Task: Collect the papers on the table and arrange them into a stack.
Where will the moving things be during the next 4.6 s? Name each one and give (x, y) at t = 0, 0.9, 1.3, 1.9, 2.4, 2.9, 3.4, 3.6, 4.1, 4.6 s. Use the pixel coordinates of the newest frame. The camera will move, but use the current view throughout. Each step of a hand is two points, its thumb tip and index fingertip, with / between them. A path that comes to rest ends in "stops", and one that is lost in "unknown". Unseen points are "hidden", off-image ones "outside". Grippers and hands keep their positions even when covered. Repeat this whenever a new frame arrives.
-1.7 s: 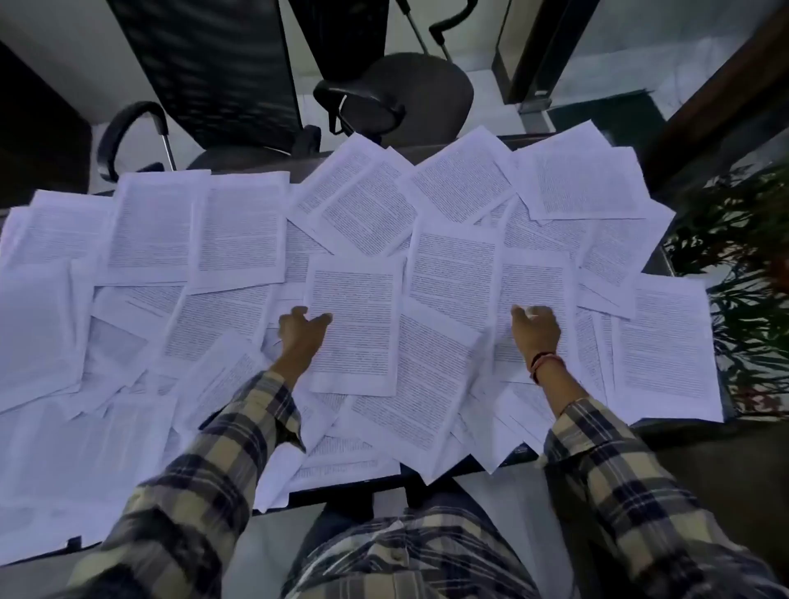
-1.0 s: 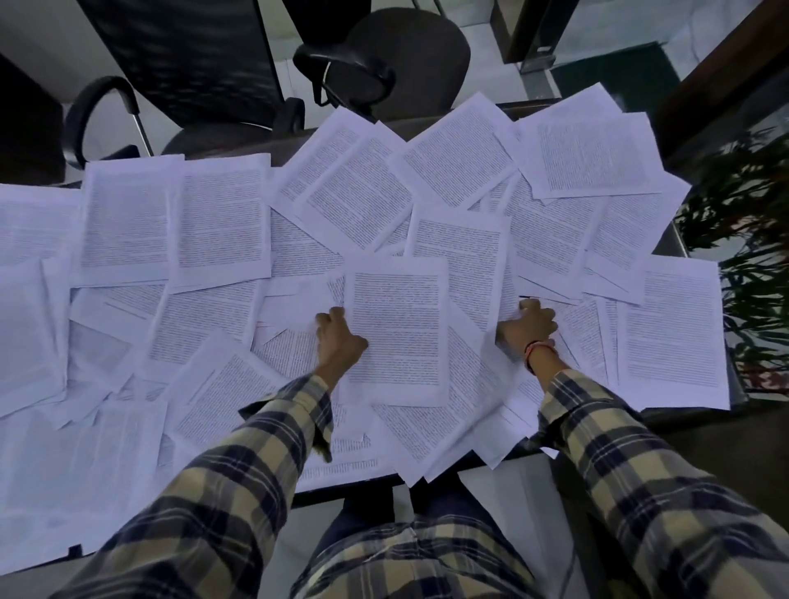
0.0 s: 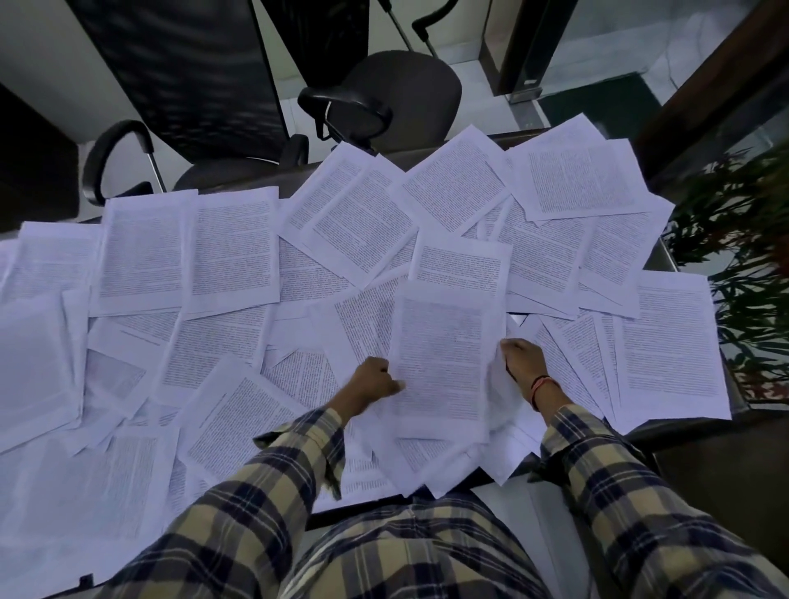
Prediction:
stack of printed papers: (441, 362) (443, 354) (444, 360) (425, 374) (414, 379) (408, 386) (413, 380) (412, 356) (379, 237) (370, 299)
left hand: (406, 386)/(394, 386) (404, 323)/(398, 315) (425, 334)/(408, 321) (378, 324)/(347, 297) (380, 326)/(368, 332) (370, 355)/(351, 367) (395, 374)/(392, 364) (382, 367)/(380, 351) (358, 291)/(338, 270) (310, 252)/(321, 294)
right hand: (503, 343)/(497, 352) (514, 335)/(501, 343) (484, 333)/(498, 330) (480, 358)/(482, 353) (461, 349)/(465, 347) (459, 357)/(463, 358) (428, 376)/(431, 372) (436, 368)/(438, 356) (415, 279)/(420, 258) (425, 264)/(414, 266)

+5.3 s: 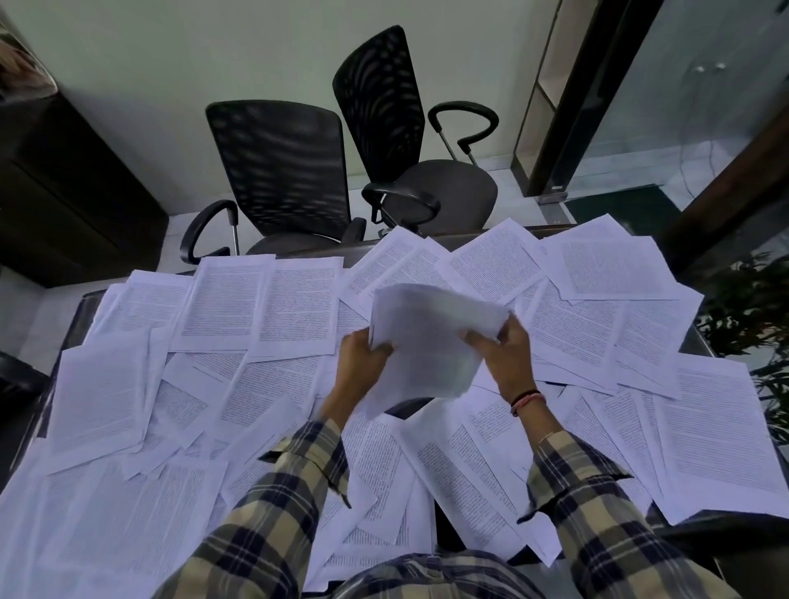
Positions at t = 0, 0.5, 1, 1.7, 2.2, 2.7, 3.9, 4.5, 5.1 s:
stack of printed papers: (429, 343) (425, 345) (436, 364) (444, 364) (396, 350) (330, 402) (320, 468) (333, 440) (295, 315)
left hand: (391, 345)/(378, 359) (370, 345)/(366, 343) (409, 357)/(378, 362) (424, 347)/(422, 349) (358, 368)/(357, 363) (287, 427)/(279, 452) (270, 490)/(261, 489) (291, 470)/(280, 465) (223, 322)/(216, 326)
right hand: (458, 335)/(478, 313) (462, 331)/(459, 329) (471, 347)/(468, 354) (465, 358)/(472, 343) (423, 363)/(421, 347) (350, 394)/(351, 386) (352, 454)/(351, 440) (375, 450)/(365, 432) (325, 324)/(320, 312)

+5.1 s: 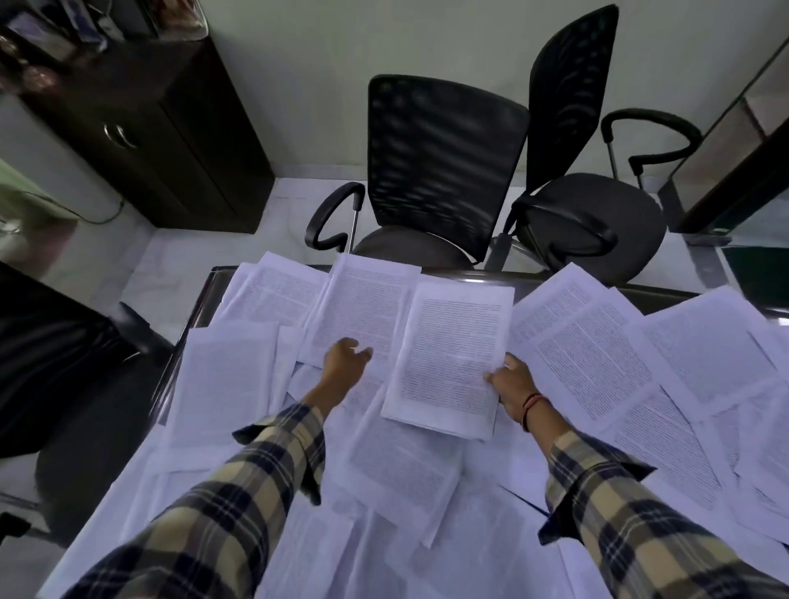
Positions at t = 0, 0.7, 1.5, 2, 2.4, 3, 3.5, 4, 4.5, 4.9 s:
stack of printed papers: (450, 358) (418, 327) (376, 329) (407, 414) (432, 464) (427, 467) (427, 460) (428, 464) (428, 491) (428, 491)
small bunch of printed sheets: hidden hidden (344, 369) (344, 369) (344, 369) (344, 369) (365, 367) (374, 373) (405, 382) (463, 383)
left hand: (369, 349)/(356, 346) (350, 339)/(335, 315) (361, 351)/(362, 340) (382, 430)/(369, 420) (410, 469)/(392, 452) (353, 402)/(317, 372) (357, 410)/(318, 391) (358, 408)/(329, 406) (375, 347)/(393, 344) (422, 337)/(452, 293)
right hand: (486, 379)/(481, 363) (440, 351)/(477, 343) (404, 334)/(412, 332) (437, 420)/(449, 418) (453, 473)/(513, 476) (455, 489)/(497, 506) (457, 484)/(488, 492) (473, 496)/(483, 505) (463, 426)/(507, 384) (468, 376)/(468, 372)

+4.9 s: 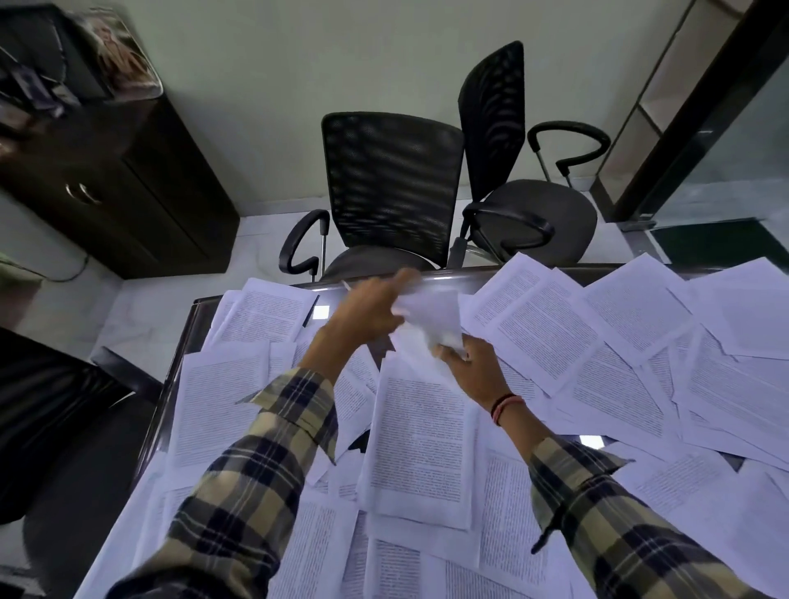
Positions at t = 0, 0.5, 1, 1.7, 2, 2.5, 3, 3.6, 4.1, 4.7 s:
stack of printed papers: (420, 442) (420, 442) (425, 437) (454, 377) (479, 402) (493, 441) (489, 446) (485, 440) (500, 447) (528, 483)
small bunch of printed sheets: (427, 327) (417, 415) hidden hidden hidden hidden hidden hidden hidden hidden
left hand: (395, 319)/(415, 278) (388, 420)/(375, 420) (406, 441)/(392, 433) (421, 392)/(410, 368) (431, 400)/(418, 371) (403, 364)/(414, 390) (403, 363)/(407, 381) (420, 417)/(417, 411) (421, 403)/(418, 396) (450, 430)/(420, 447)
right hand: (439, 347)/(439, 345) (455, 420)/(465, 429) (439, 440)/(452, 434) (475, 385)/(497, 344) (489, 396)/(497, 377) (513, 371)/(498, 391) (501, 364)/(496, 389) (486, 393)/(494, 382) (507, 375)/(504, 378) (533, 417)/(524, 419)

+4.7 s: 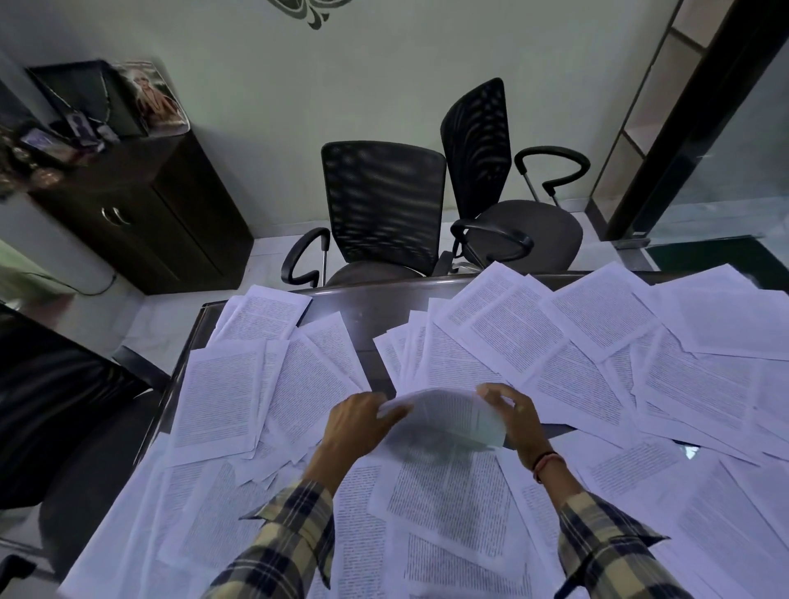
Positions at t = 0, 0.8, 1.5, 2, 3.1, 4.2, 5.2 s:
stack of printed papers: (441, 420) (455, 410) (432, 386) (457, 430) (448, 428) (151, 491) (191, 462)
loose pile of printed sheets: (160, 525) (160, 525) (160, 525) (160, 525) (160, 525) (157, 534) (319, 567)
left hand: (405, 401)/(382, 419) (413, 398)/(411, 401) (404, 396)/(397, 392) (400, 392)/(410, 410) (406, 425)/(407, 423) (106, 503)/(94, 505) (269, 509)/(272, 508)
right hand: (479, 391)/(475, 396) (469, 402)/(476, 396) (458, 398)/(456, 398) (486, 389)/(472, 394) (467, 417)/(468, 399) (207, 472)/(207, 460) (236, 445)/(239, 426)

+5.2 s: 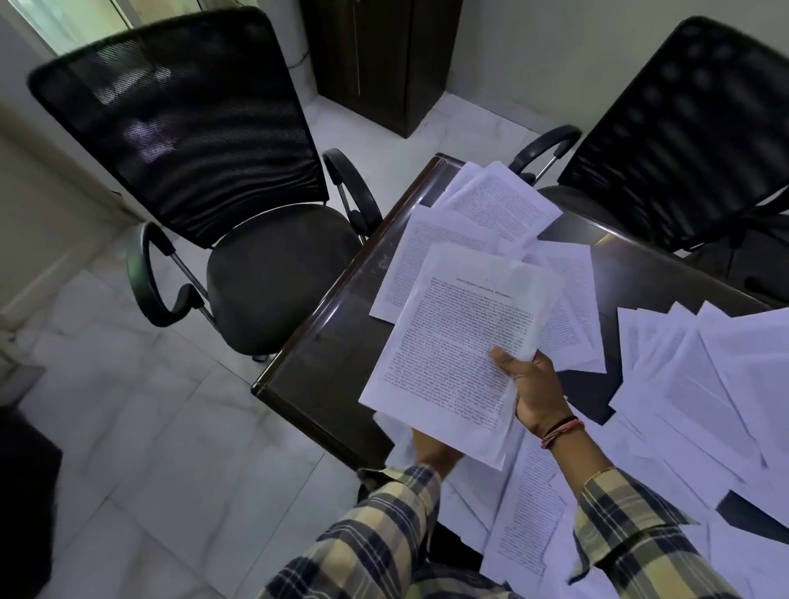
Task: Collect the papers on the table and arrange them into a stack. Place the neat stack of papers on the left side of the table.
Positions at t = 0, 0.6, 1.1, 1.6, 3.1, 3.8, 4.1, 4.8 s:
stack of printed papers: (462, 350) (454, 389) (367, 349) (349, 361) (378, 379) stops
loose pile of printed sheets: (456, 475) (519, 462) (575, 451) (575, 451) (616, 541) (650, 572) (640, 565) (650, 570)
printed paper sheet: hidden hidden hidden hidden (682, 547) (723, 562) (719, 570) (741, 573)
right hand: (492, 352)/(494, 331) (483, 383)/(480, 372) (389, 360)/(391, 354) (393, 365)/(391, 361) outside (678, 582)/(716, 559) (661, 564)/(708, 549) (755, 585)/(740, 566)

